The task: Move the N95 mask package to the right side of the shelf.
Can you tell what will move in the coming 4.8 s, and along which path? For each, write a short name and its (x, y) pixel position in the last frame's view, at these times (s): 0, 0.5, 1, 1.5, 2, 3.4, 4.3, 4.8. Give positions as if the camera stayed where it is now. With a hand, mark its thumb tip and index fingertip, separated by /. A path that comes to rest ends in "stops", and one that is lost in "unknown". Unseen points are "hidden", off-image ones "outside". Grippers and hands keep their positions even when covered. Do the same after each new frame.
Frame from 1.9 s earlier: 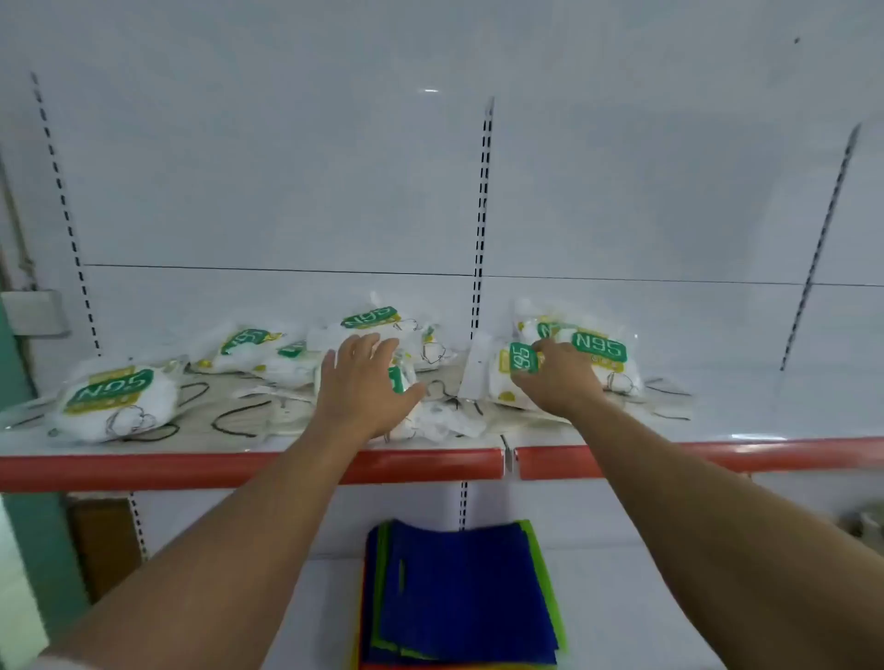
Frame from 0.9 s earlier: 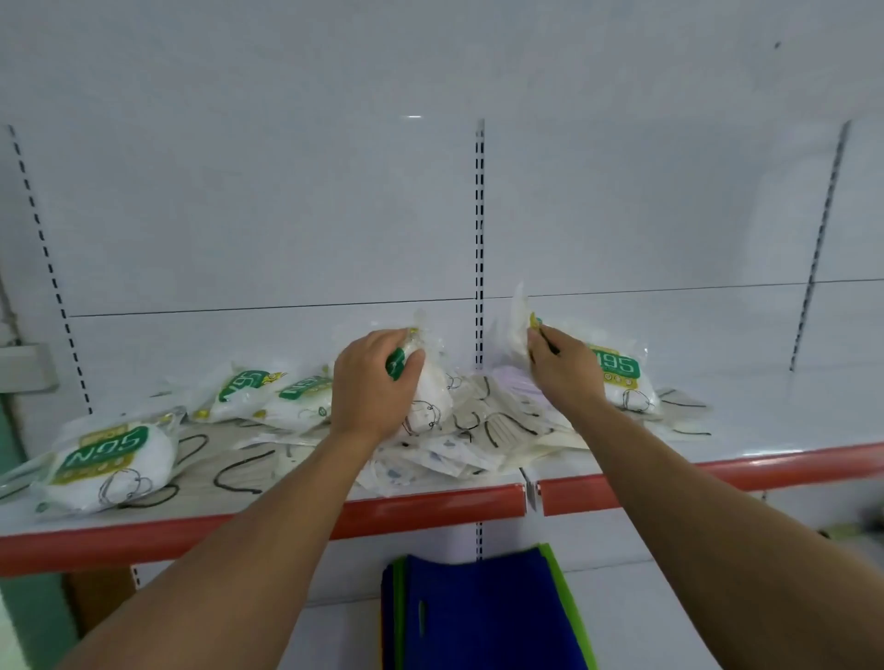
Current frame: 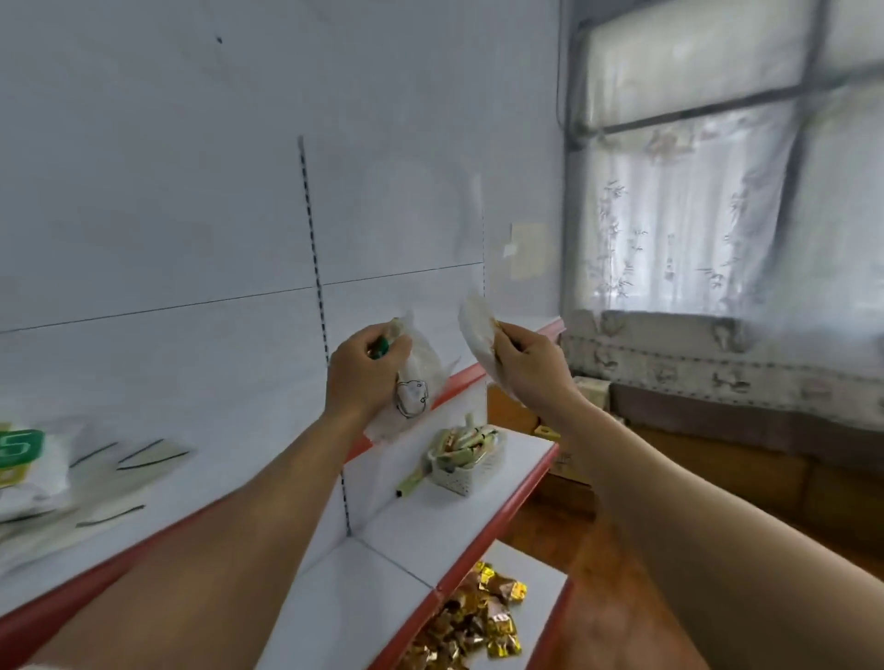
N95 mask package: (405, 376) (506, 325) (497, 324) (483, 323) (481, 320) hidden hidden hidden
N95 mask package: (479, 338) (559, 312) (533, 291) (497, 305) (497, 303) hidden hidden hidden
N95 mask package: (21, 467) (21, 467) (21, 467) (21, 467) (21, 467) (21, 467) (6, 470) (13, 431)
left hand: (407, 337)/(406, 332) (502, 299)/(501, 304) (508, 303)/(495, 296) (488, 307)/(478, 310) (485, 305)/(472, 309) (238, 479)/(228, 492) outside outside
right hand: (498, 328)/(485, 343) (565, 305)/(555, 310) (534, 293)/(535, 304) (492, 310)/(486, 309) (491, 311)/(484, 312) (153, 432)/(120, 434) outside outside

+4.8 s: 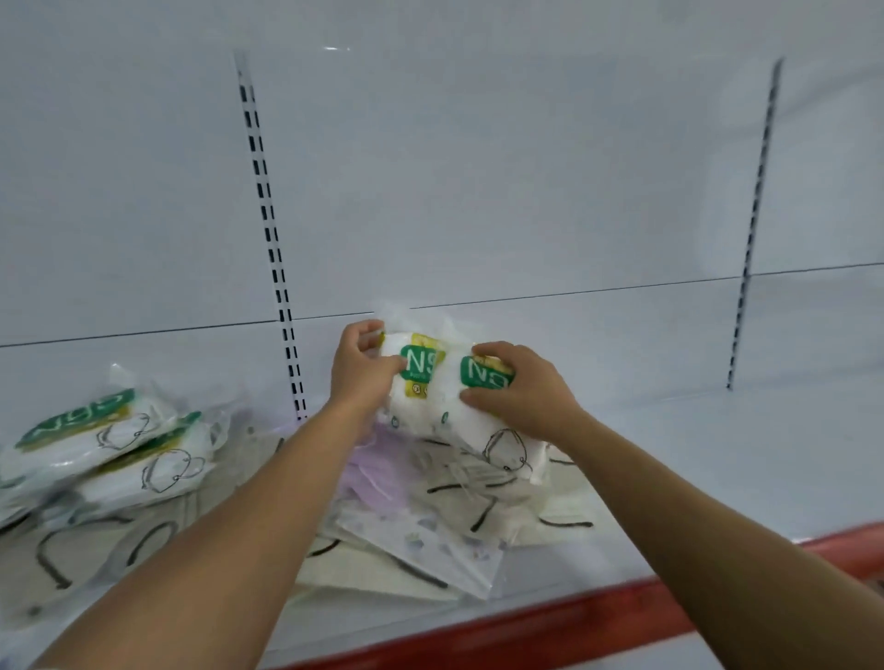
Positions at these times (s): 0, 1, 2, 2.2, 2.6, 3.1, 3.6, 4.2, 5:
N95 mask package: (416, 378) outside outside outside outside outside stops
N95 mask package: (489, 405) outside outside outside outside outside stops
left hand: (403, 359)/(382, 324) outside outside outside outside outside outside outside (3, 546)/outside
right hand: (461, 391)/(471, 348) outside outside outside outside outside outside (760, 554)/(664, 502) (112, 459)/(125, 426)

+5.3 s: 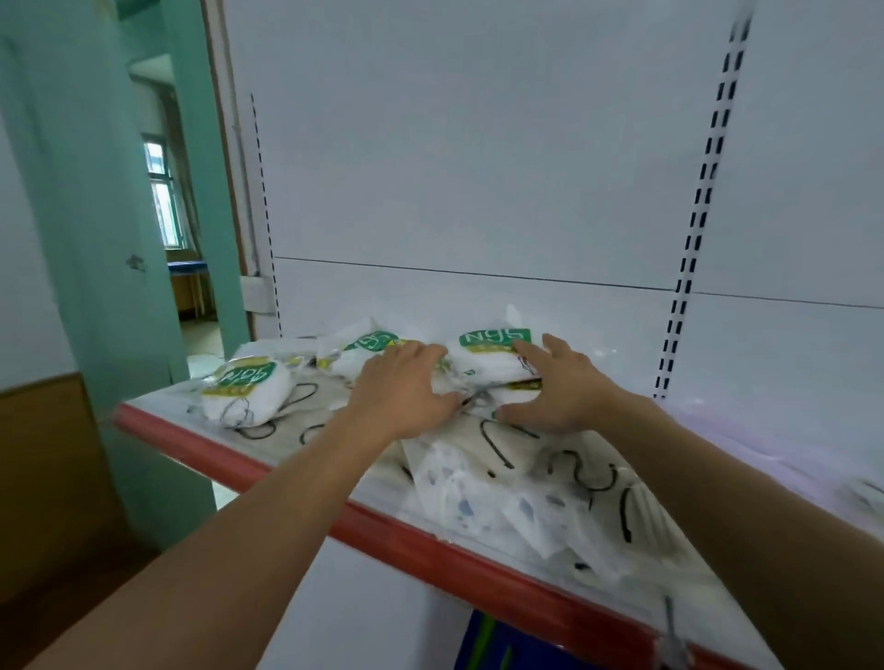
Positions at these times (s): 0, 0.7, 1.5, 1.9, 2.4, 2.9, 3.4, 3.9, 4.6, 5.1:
stack of N95 mask packages: (486, 363) (521, 330) outside hidden hidden hidden outside outside outside outside
left hand: (462, 391)/(443, 347) (458, 333)/(476, 301) outside unknown
right hand: (495, 411)/(518, 336) (514, 357)/(525, 304) outside unknown

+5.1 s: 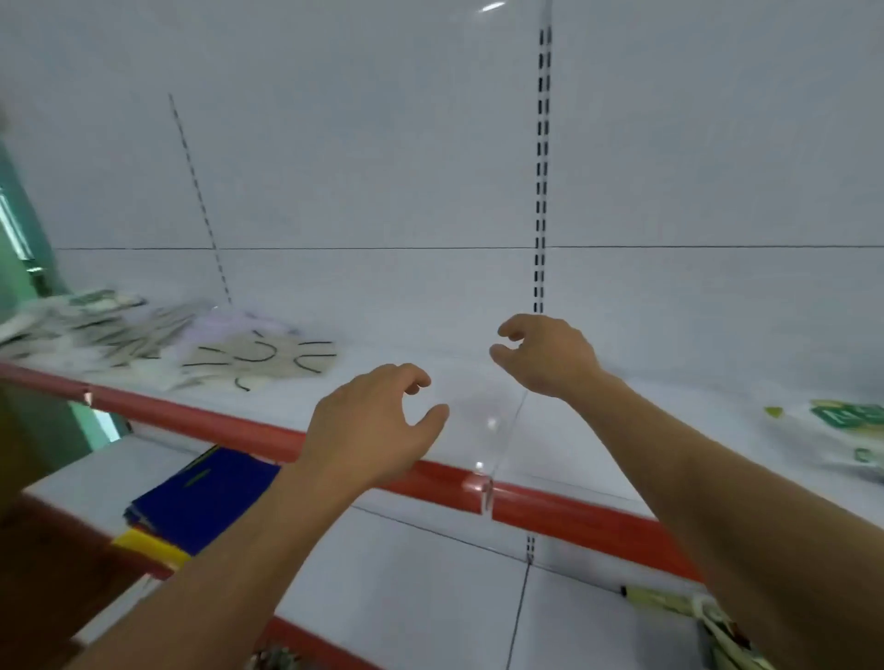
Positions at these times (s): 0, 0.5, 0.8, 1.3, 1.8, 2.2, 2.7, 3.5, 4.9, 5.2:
N95 mask package: hidden outside outside outside outside outside outside outside outside (19, 267)
N95 mask package: hidden (87, 303) (87, 303) (87, 303) (80, 307) (82, 297) (66, 291) (98, 306) (81, 268) (115, 312)
N95 mask package: hidden hidden hidden hidden (58, 308) (58, 308) (58, 308) (55, 311) (33, 208) (66, 217)
left hand: (446, 399)/(434, 376) outside outside outside outside/(6, 308) outside outside outside outside/(4, 228) (23, 260)/(55, 249)
right hand: (492, 341)/(496, 324) (93, 350)/(114, 333) (40, 334)/(57, 320) (28, 303)/(42, 294) (35, 313)/(73, 297) (48, 288)/(64, 289) (41, 280)/(41, 267) (42, 302)/(48, 307) (22, 221)/(27, 222) (43, 251)/(52, 253)

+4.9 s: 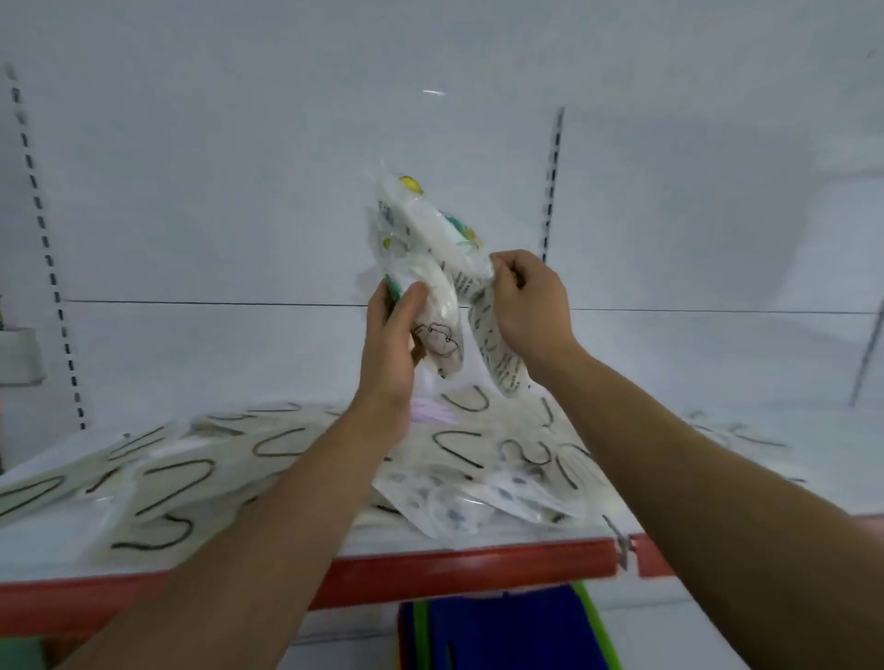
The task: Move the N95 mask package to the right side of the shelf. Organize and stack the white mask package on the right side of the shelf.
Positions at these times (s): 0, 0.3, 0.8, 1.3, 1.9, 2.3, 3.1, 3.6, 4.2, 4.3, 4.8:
N95 mask package: (423, 307) (811, 348) outside outside outside outside outside hidden hidden hidden hidden
N95 mask package: (495, 338) (872, 408) outside outside hidden hidden hidden hidden hidden hidden hidden
N95 mask package: (435, 235) (786, 271) outside outside outside outside hidden hidden hidden hidden hidden
left hand: (418, 287)/(414, 268) (783, 334)/(763, 316) outside outside outside outside outside outside outside outside (738, 444)/(682, 407)
right hand: (500, 260)/(483, 261) (867, 322)/(836, 323) outside outside outside outside outside outside (869, 443)/(831, 433) (832, 438)/(796, 423) (742, 445)/(685, 405)

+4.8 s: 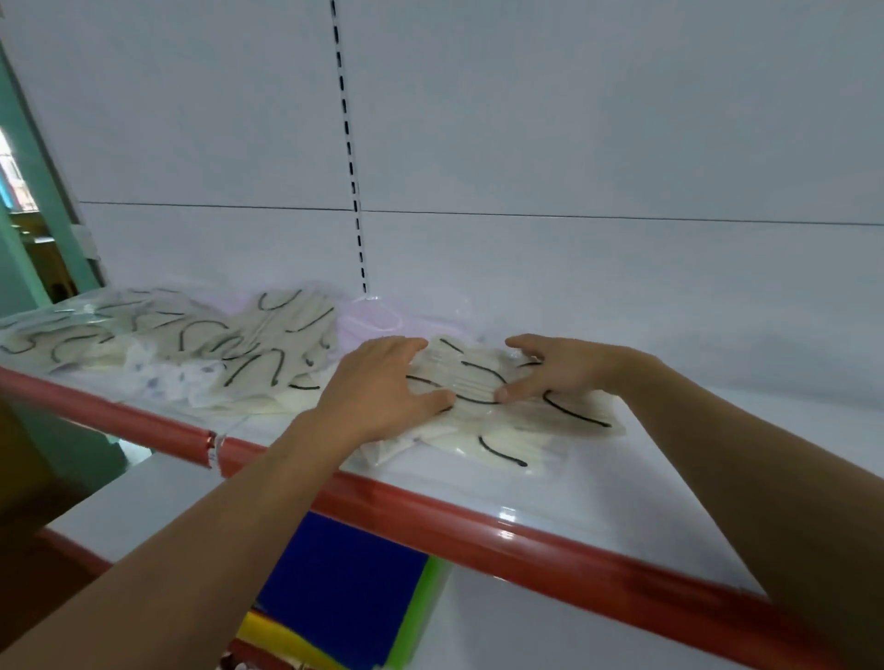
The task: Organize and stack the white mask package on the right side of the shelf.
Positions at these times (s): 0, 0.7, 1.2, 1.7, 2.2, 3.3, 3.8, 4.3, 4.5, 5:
bunch of wrapped beige masks: (483, 381) (547, 369) (564, 311) (519, 304) (442, 268) (450, 276) (463, 262) (246, 238) (180, 254) (198, 283)
single wrapped beige mask: hidden hidden (495, 391) (499, 394) (504, 398) (536, 248) (485, 282) (263, 237) (200, 250) (212, 282)
left hand: (453, 389)/(427, 335) (512, 338)/(511, 286) (517, 295)/(475, 277) (532, 315)/(539, 304) (458, 276)/(451, 275) (470, 277)/(476, 273) (497, 280)/(500, 284) (265, 234)/(273, 228) (195, 252)/(207, 246) (202, 283)/(224, 284)
right hand: (495, 397)/(504, 342) (547, 367)/(563, 342) (574, 307)/(588, 293) (535, 280)/(538, 294) (494, 395)/(513, 372) (584, 279)/(595, 276) (534, 288)/(543, 316) (384, 300)/(393, 311) (289, 313)/(319, 337) (250, 317)/(287, 325)

